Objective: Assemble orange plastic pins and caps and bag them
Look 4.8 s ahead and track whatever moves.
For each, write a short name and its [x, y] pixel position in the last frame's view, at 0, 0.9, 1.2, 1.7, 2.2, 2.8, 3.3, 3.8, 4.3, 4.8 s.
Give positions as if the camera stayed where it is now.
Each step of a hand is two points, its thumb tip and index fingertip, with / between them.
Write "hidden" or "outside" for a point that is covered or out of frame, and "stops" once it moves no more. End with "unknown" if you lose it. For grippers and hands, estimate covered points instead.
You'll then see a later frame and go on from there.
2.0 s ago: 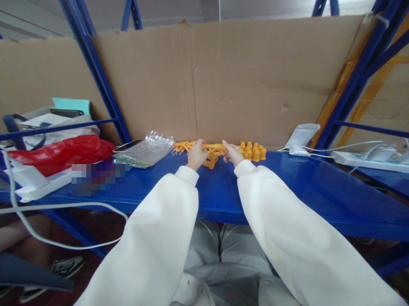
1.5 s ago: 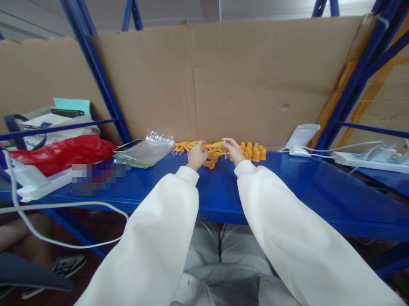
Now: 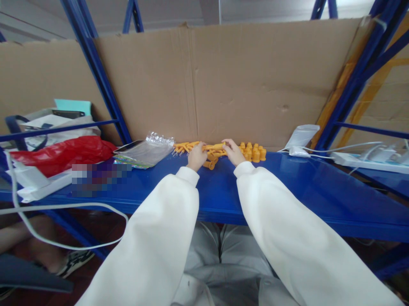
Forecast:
orange plastic cap: [219, 146] [219, 146] [218, 149] [218, 149] [226, 152] [233, 154] [233, 156] [233, 156] hidden hidden
right hand: [221, 145]/[220, 144] [218, 147]/[218, 141] [217, 144]/[218, 145] [218, 152]/[216, 146] [227, 154]/[224, 149] [233, 158]/[233, 151] [236, 154]/[235, 150] [238, 153]/[236, 150] [222, 151]/[217, 147] [213, 155]/[210, 154]

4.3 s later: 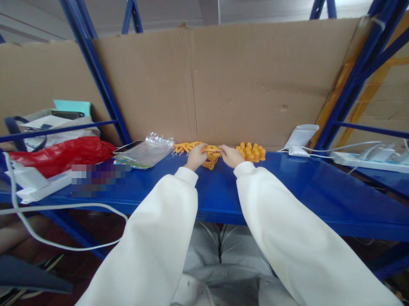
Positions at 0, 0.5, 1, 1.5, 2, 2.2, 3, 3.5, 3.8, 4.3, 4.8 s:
orange T-shaped plastic pin: [207, 150] [208, 150] [211, 152] [228, 142] [231, 143] [232, 143] [200, 146] [186, 148] [182, 146] [181, 146] hidden
left hand: [203, 152]/[208, 145] [202, 153]/[209, 144] [207, 155]/[214, 141] [220, 154]/[217, 159] [219, 155]/[218, 158] [219, 154]/[217, 159] [196, 149]/[197, 150] [192, 146]/[193, 144] [187, 148]/[189, 145] [192, 149]/[191, 148] [191, 149]/[192, 145]
right hand: [222, 152]/[217, 148] [213, 155]/[210, 155] [202, 158]/[209, 159] [214, 148]/[220, 151] [217, 149]/[219, 152] [217, 149]/[220, 152] [212, 158]/[210, 158] [210, 161]/[208, 159] [211, 160]/[208, 156] [208, 160]/[204, 162] [212, 157]/[210, 156]

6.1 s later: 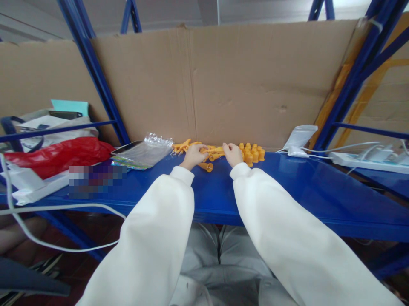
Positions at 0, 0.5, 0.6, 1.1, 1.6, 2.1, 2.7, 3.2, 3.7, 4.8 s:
right hand: [222, 142]/[226, 151] [220, 142]/[225, 149] [220, 143]/[224, 150] [217, 144]/[220, 150] [215, 141]/[222, 149] [213, 146]/[218, 148] [220, 144]/[223, 151] [222, 142]/[227, 148] [225, 141]/[230, 147] [218, 152]/[216, 148]

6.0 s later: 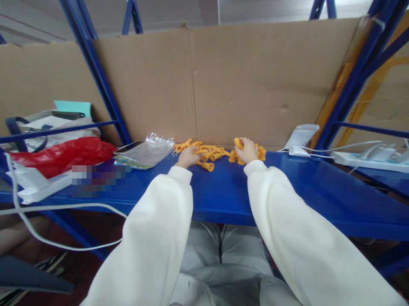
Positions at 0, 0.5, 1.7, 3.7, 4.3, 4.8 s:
orange T-shaped plastic pin: [197, 152] [198, 152] [199, 152] [221, 143] [197, 140] [193, 141]
orange plastic cap: [239, 144] [236, 152] [236, 159] hidden [237, 157] [237, 157]
left hand: [197, 156]/[199, 153] [197, 156]/[199, 152] [198, 157]/[202, 152] [221, 149]/[220, 151] [201, 142]/[200, 144] [193, 148]/[192, 149]
right hand: [236, 146]/[236, 140] [233, 153]/[235, 149] [232, 156]/[233, 155] [218, 147]/[216, 151] [216, 159]/[211, 155] [213, 164]/[210, 158]

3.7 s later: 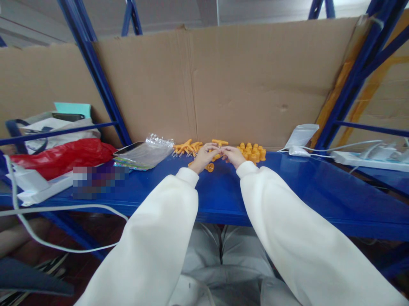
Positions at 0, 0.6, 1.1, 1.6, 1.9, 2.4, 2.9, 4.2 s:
orange T-shaped plastic pin: [220, 144] [196, 140] [192, 141] stops
orange T-shaped plastic pin: hidden hidden hidden hidden hidden [219, 152] [217, 151] [204, 149]
orange plastic cap: hidden hidden hidden hidden hidden [222, 144] [219, 139] [219, 152]
left hand: [220, 150]/[220, 151] [201, 142]/[199, 145] [192, 149]/[192, 149] [195, 149]/[194, 147] [195, 147]/[194, 144] [195, 146]/[195, 144] [211, 151]/[211, 142] [204, 152]/[207, 147]
right hand: [217, 147]/[215, 151] [215, 159]/[211, 155] [212, 164]/[210, 158] [212, 164]/[210, 157] [213, 163]/[213, 154] [218, 148]/[219, 141] [215, 140]/[216, 135] [220, 156]/[218, 151]

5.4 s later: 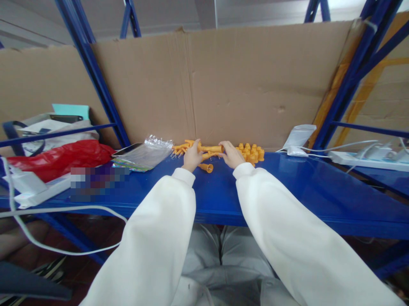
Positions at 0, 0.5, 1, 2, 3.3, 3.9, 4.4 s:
orange plastic cap: [217, 149] [217, 149] [216, 150] [224, 149] [223, 151] [226, 159] [228, 158]
right hand: [220, 153]/[216, 146] [215, 153]/[216, 147] [217, 154]/[218, 149] [229, 155]/[226, 148] [222, 155]/[217, 144] [227, 158]/[224, 157] [231, 157]/[227, 155]

